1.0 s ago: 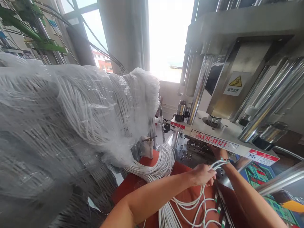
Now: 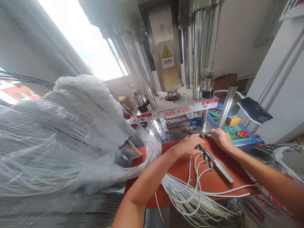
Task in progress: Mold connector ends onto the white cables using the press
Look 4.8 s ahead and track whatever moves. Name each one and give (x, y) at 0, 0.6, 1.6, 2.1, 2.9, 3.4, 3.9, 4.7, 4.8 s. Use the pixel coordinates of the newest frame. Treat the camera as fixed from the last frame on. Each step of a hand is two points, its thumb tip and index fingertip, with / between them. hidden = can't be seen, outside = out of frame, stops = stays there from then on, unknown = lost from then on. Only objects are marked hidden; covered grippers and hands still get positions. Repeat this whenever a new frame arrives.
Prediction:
slotted metal fixture bar: (216, 164) (206, 156) (176, 120) (177, 120) (176, 120) (176, 120) (175, 121) (178, 120) (179, 119)
small bunch of white cables: (197, 174) (196, 176) (174, 142) (174, 144) stops
left hand: (202, 153)/(205, 144) (197, 151)/(201, 148) (170, 121)/(168, 117) (169, 121)/(169, 118) (165, 126)/(170, 120) (171, 127)/(174, 122) (170, 125)/(172, 122) (173, 126)/(175, 122) (173, 126)/(174, 121)
right hand: (208, 135)/(211, 137) (212, 167)/(209, 157) unknown

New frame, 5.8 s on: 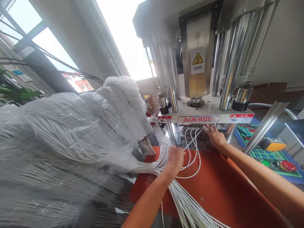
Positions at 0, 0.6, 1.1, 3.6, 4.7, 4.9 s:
left hand: (184, 152)/(183, 153) (189, 150)/(190, 154) (189, 150)/(190, 150) (169, 208)/(162, 197) (161, 224)/(163, 221) outside
right hand: (212, 134)/(204, 128) (214, 137)/(205, 128) (208, 128)/(209, 127) unknown

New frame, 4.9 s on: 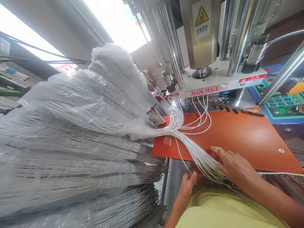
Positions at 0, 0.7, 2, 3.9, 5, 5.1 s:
slotted metal fixture bar: (240, 110) (240, 110) (240, 110) (240, 110) (232, 118) (231, 118)
small bunch of white cables: hidden (211, 148) (238, 159) (223, 141) (224, 145) (224, 145)
large bundle of white cables: (202, 160) hidden (215, 160) stops
right hand: (218, 162)/(212, 148) (218, 150)/(213, 153) (262, 165)/(272, 172) (240, 125)/(232, 118) (240, 129)/(231, 121) (240, 129)/(231, 122)

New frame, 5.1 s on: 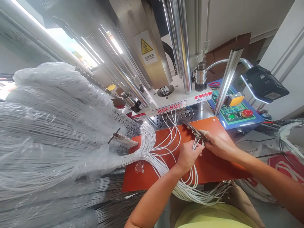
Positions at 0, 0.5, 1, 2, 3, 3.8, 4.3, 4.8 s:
small bunch of white cables: (194, 166) (194, 166) (193, 165) (198, 161) (192, 164) (191, 162) (193, 160) (193, 160)
left hand: (203, 147)/(202, 152) (202, 146)/(201, 151) (196, 141)/(197, 141) (205, 135)/(201, 133) (199, 140)/(200, 143) (197, 141)/(196, 143) (198, 139)/(195, 137) (193, 134)/(190, 136)
right hand: (206, 144)/(198, 137) (206, 144)/(198, 135) (200, 147)/(198, 138) stops

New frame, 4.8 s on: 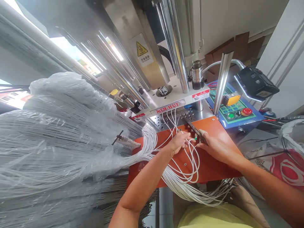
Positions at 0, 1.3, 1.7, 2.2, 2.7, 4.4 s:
left hand: (192, 134)/(190, 136) (189, 134)/(187, 133) (190, 136)/(192, 135) (190, 136)/(193, 136) (185, 127)/(186, 126) (191, 133)/(190, 133)

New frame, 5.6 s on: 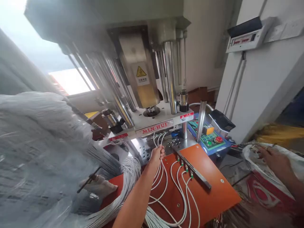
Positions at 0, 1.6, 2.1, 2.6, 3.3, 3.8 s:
slotted metal fixture bar: (161, 134) hidden (184, 148) (200, 153) (191, 155) (195, 156)
small bunch of white cables: (159, 152) (174, 154) (136, 167) (151, 180) (148, 167) (148, 167)
small bunch of white cables: (184, 193) (184, 193) (184, 193) (184, 193) (189, 199) (188, 196)
left hand: (165, 143)/(164, 149) (175, 154)/(177, 160) (117, 148)/(111, 152) (151, 165)/(148, 162) (184, 167)/(188, 157) (179, 164)/(182, 159)

